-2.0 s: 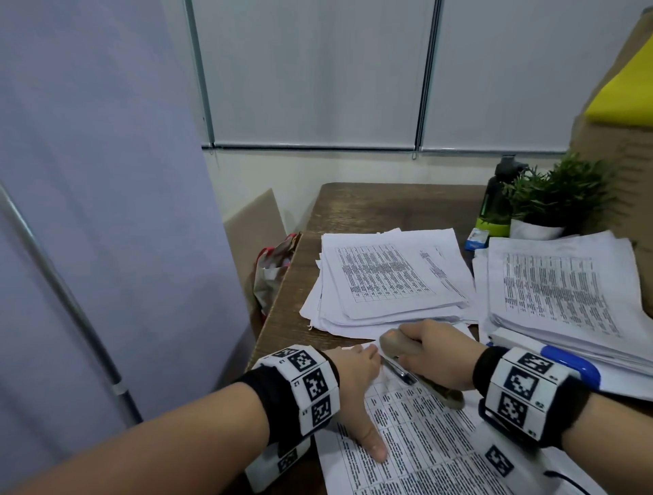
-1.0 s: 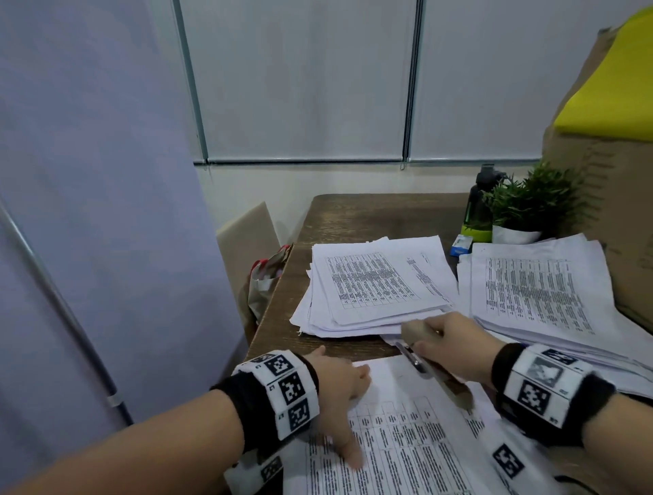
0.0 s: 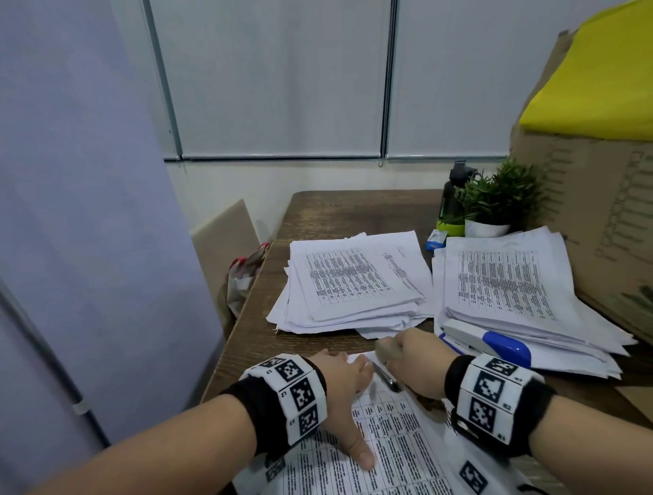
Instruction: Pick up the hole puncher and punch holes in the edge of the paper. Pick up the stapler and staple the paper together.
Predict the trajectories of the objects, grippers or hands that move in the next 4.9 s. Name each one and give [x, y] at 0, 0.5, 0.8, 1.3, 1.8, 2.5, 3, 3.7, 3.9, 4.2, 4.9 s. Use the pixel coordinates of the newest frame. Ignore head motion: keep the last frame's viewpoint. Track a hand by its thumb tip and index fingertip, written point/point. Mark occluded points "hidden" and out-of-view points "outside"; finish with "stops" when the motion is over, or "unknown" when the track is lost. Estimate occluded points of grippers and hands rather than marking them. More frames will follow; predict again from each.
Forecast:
beige stapler-style puncher: [404, 371] [410, 352] [344, 351] [153, 411] [287, 385] [549, 349] [572, 358] [640, 386] outside stops
blue and white stapler: [487, 345] [487, 345] [487, 345] [487, 345] [487, 345] [487, 345] [485, 350] [521, 314] [510, 356] [478, 374] [458, 357]
printed sheets marked ADMIN: [367, 454] [369, 444] [333, 448] [333, 448] [333, 448] [371, 452] [382, 476] [388, 484] [348, 452] [322, 444] [333, 439]
left hand: [368, 455]/[374, 359] [372, 431]/[365, 361] [341, 350]/[326, 332] [201, 335]/[205, 336] [212, 316]/[221, 317] [313, 405]/[298, 377] [336, 431]/[322, 378] [330, 426]/[322, 370] [313, 372]/[306, 328] [299, 364]/[253, 332] [301, 370]/[275, 332]
right hand: [392, 355]/[395, 358] [394, 326]/[390, 328] [343, 337]/[337, 324] [228, 372]/[240, 364] [353, 347]/[340, 339] [509, 311]/[520, 298] [481, 350]/[494, 332] [526, 321]/[523, 309] [511, 377]/[501, 350] [477, 395]/[481, 383] [452, 366]/[439, 344]

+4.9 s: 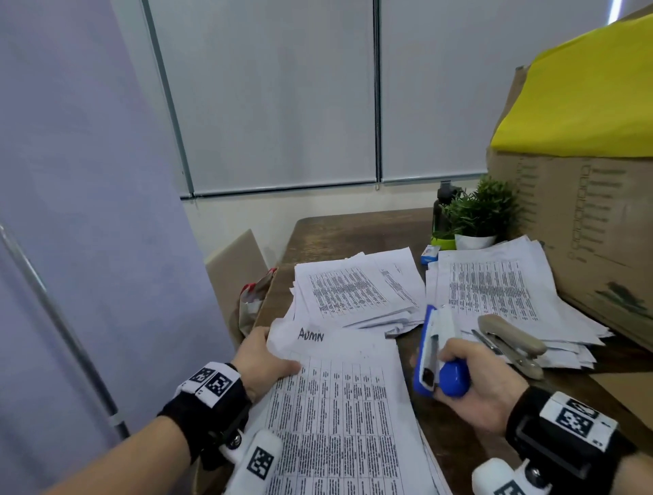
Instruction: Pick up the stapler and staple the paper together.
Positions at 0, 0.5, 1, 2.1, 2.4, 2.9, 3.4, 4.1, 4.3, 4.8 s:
blue and white stapler: [439, 352] [425, 329] [449, 277] [429, 269] [475, 214] [452, 107] [418, 137] [457, 289] [515, 242] [518, 286]
printed sheets marked ADMIN: [332, 424] [347, 368] [372, 285] [363, 287] [355, 296] [387, 305] [389, 316] [404, 314] [467, 245] [493, 288]
left hand: [305, 373]/[282, 343] [304, 288]/[294, 269] [319, 230]/[304, 211] [286, 222]/[297, 221] [280, 225]/[291, 219] [316, 225]/[329, 215] [323, 231]/[337, 227] [320, 262]/[333, 266] [350, 296]/[347, 293] [359, 325]/[354, 313]
right hand: [433, 359]/[422, 342] [420, 360]/[418, 344] [437, 301]/[429, 273] [415, 290]/[413, 262] [444, 224]/[466, 198] [413, 110]/[447, 94] [391, 135]/[411, 147] [438, 274]/[441, 291] [502, 222]/[503, 239] [498, 277]/[516, 285]

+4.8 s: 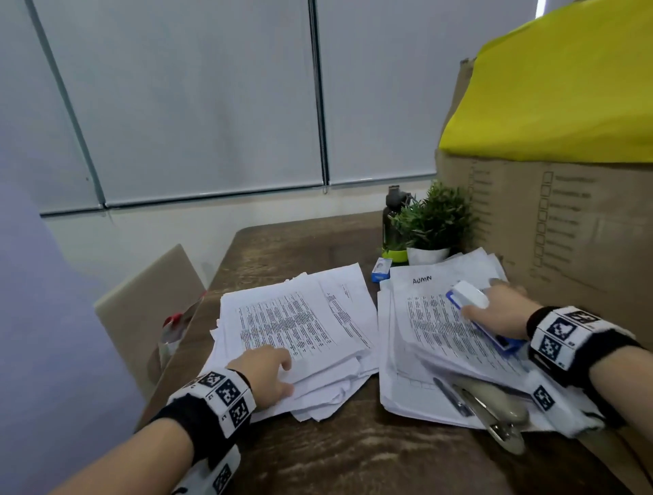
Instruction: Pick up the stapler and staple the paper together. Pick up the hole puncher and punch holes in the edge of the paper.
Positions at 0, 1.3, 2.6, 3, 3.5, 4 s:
beige stapler-style puncher: [492, 410] [501, 430] [301, 469] [270, 458] [344, 471] [307, 441]
blue and white stapler: [482, 316] [428, 430] stops
unmarked printed sheets: [286, 329] outside outside outside outside outside
left hand: [294, 384]/[290, 366] outside outside/[237, 470] outside/[240, 474] outside outside/[265, 494]
right hand: [458, 307]/[479, 314] [493, 427]/[519, 435] [268, 473]/[282, 473] [259, 458]/[261, 457] [293, 454]/[326, 482] [289, 442]/[301, 441]

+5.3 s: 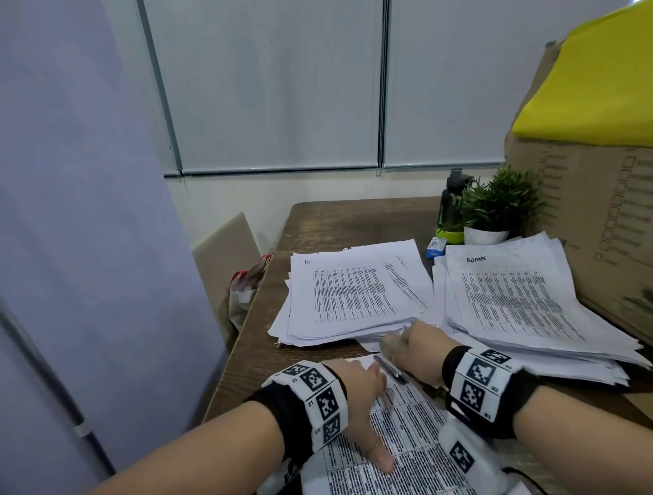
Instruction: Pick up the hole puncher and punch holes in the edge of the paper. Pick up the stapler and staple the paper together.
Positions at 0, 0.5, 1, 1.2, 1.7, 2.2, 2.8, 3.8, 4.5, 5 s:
beige stapler-style puncher: [398, 355] [391, 356] [283, 380] [240, 414] [272, 424] [501, 308] hidden [638, 372] stops
blue and white stapler: [485, 366] [485, 366] [485, 366] [485, 366] [485, 366] [485, 366] [485, 366] [464, 342] [480, 262] [556, 147]
unmarked printed sheets: [393, 444] [362, 448] [362, 448] [362, 448] [362, 448] [374, 443] [391, 443] [360, 394] [402, 293] [390, 300]
left hand: [386, 464]/[380, 367] [383, 356]/[356, 331] [289, 359]/[292, 367] [228, 351]/[231, 358] [198, 368]/[201, 379] [312, 377]/[286, 378] [335, 402]/[322, 367] [288, 291]/[297, 288] [329, 205]/[318, 197] [310, 212]/[309, 195]
right hand: [394, 351]/[404, 350] [383, 339]/[374, 332] [300, 364]/[304, 358] [292, 383]/[284, 383] [326, 369]/[330, 384] [494, 295]/[497, 285] [480, 318]/[492, 333] [447, 361]/[431, 348] [468, 287]/[454, 256] [517, 169]/[545, 129]

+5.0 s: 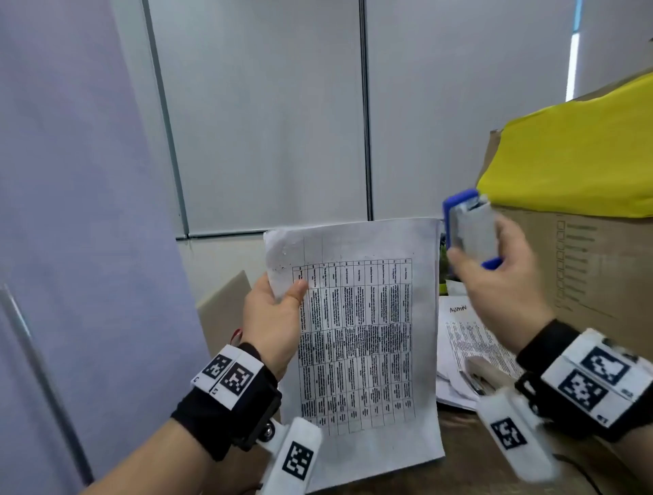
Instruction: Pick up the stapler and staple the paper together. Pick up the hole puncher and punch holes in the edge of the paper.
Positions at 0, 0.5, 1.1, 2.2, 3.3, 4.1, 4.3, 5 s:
beige stapler-style puncher: [490, 376] [490, 376] [490, 376] [490, 376] [490, 376] [506, 363] [502, 360] [410, 336]
blue and white stapler: [472, 231] [398, 194] [393, 214] [473, 404] [484, 395] [517, 290] [523, 306] [501, 288]
unmarked printed sheets: [357, 347] [389, 367] [389, 384] [441, 457] [453, 443] [517, 340] [511, 339] [473, 322]
left hand: [301, 280]/[301, 266] [335, 294]/[340, 278] [332, 303]/[335, 300] [343, 380]/[339, 364] [345, 380]/[340, 387] [482, 396]/[495, 372] [497, 402]/[489, 382] [390, 360]/[397, 347]
right hand: [450, 245]/[465, 217] [369, 185]/[387, 186] [371, 198]/[388, 206] [443, 396]/[467, 402] [460, 405]/[484, 409] [509, 289]/[523, 291] [513, 307]/[528, 308] [491, 283]/[497, 286]

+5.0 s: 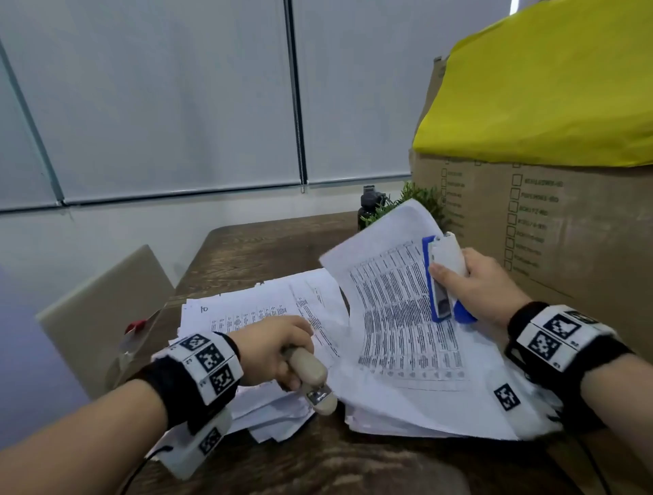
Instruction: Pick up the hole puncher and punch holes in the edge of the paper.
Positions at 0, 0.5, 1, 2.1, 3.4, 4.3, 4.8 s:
beige stapler-style puncher: [308, 376] [325, 471] outside [364, 400] outside outside [399, 417]
blue and white stapler: [447, 278] [412, 345] [385, 473] stops
unmarked printed sheets: [408, 316] [433, 368] [437, 396] stops
printed sheets with small corner mark: [250, 318] [250, 318] [250, 318] [222, 398] [225, 376] [233, 363] outside
left hand: [299, 379]/[311, 356] [311, 469]/[337, 438] [293, 445]/[305, 409] [177, 467]/[196, 455] [171, 378]/[167, 388] [154, 387]/[170, 396] outside
right hand: [432, 262]/[439, 264] [404, 350]/[418, 350] [335, 404]/[360, 423] [356, 398]/[351, 412] outside [320, 494]/outside [403, 405]/[405, 435]

